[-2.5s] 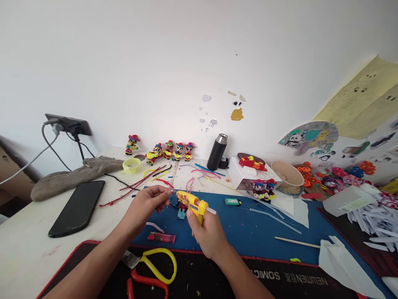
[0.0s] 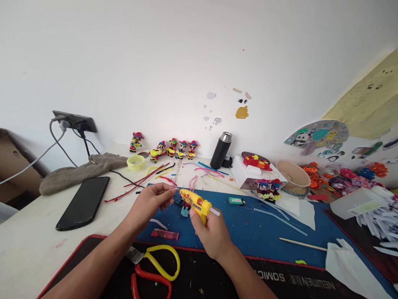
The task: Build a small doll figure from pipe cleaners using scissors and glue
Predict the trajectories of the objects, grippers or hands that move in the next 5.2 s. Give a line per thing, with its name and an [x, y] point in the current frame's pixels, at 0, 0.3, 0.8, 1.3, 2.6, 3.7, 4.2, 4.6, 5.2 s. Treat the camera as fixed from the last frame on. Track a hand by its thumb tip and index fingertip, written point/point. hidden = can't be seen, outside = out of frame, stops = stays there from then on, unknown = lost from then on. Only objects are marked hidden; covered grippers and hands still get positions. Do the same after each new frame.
yellow hot glue gun: [197, 203] [197, 203] [196, 203] [196, 204] [208, 197] [207, 206] [212, 196] stops
tiny white doll piece: [176, 189] [175, 189] [177, 188] [176, 189] [174, 188] [182, 195] [186, 204] stops
left hand: [181, 189]/[176, 194] [180, 190]/[175, 193] [180, 190]/[176, 194] [181, 188]/[176, 193] [179, 187]/[174, 193] [186, 196]/[179, 201] [188, 201]/[179, 209] [189, 205]/[183, 210] [190, 208]/[183, 213]
right hand: [191, 210]/[195, 222] [191, 209]/[194, 222] [191, 211]/[194, 222] [191, 210]/[198, 223] [201, 198]/[199, 204] [214, 205]/[214, 206] [192, 203]/[191, 204] [191, 204]/[190, 206] [190, 208]/[189, 209]

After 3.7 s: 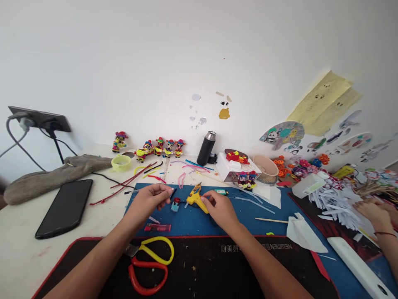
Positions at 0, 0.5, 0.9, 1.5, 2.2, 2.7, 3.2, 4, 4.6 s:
yellow hot glue gun: [196, 198] [200, 188] stops
tiny white doll piece: [173, 190] [177, 197] [177, 198] [178, 200] [178, 204] [179, 206] [180, 203] stops
left hand: [177, 191]/[170, 196] [179, 194]/[171, 202] [180, 198]/[174, 204] [181, 200]/[174, 206] [181, 202]/[173, 209] [183, 204]/[175, 212] [181, 197]/[176, 205] [175, 208]/[180, 197] [176, 203]/[179, 193]
right hand: [202, 197]/[202, 198] [182, 196]/[181, 198] [181, 198]/[180, 199] [180, 201]/[179, 202] [181, 205]/[178, 206] [182, 207]/[180, 208] [184, 205]/[184, 206] stops

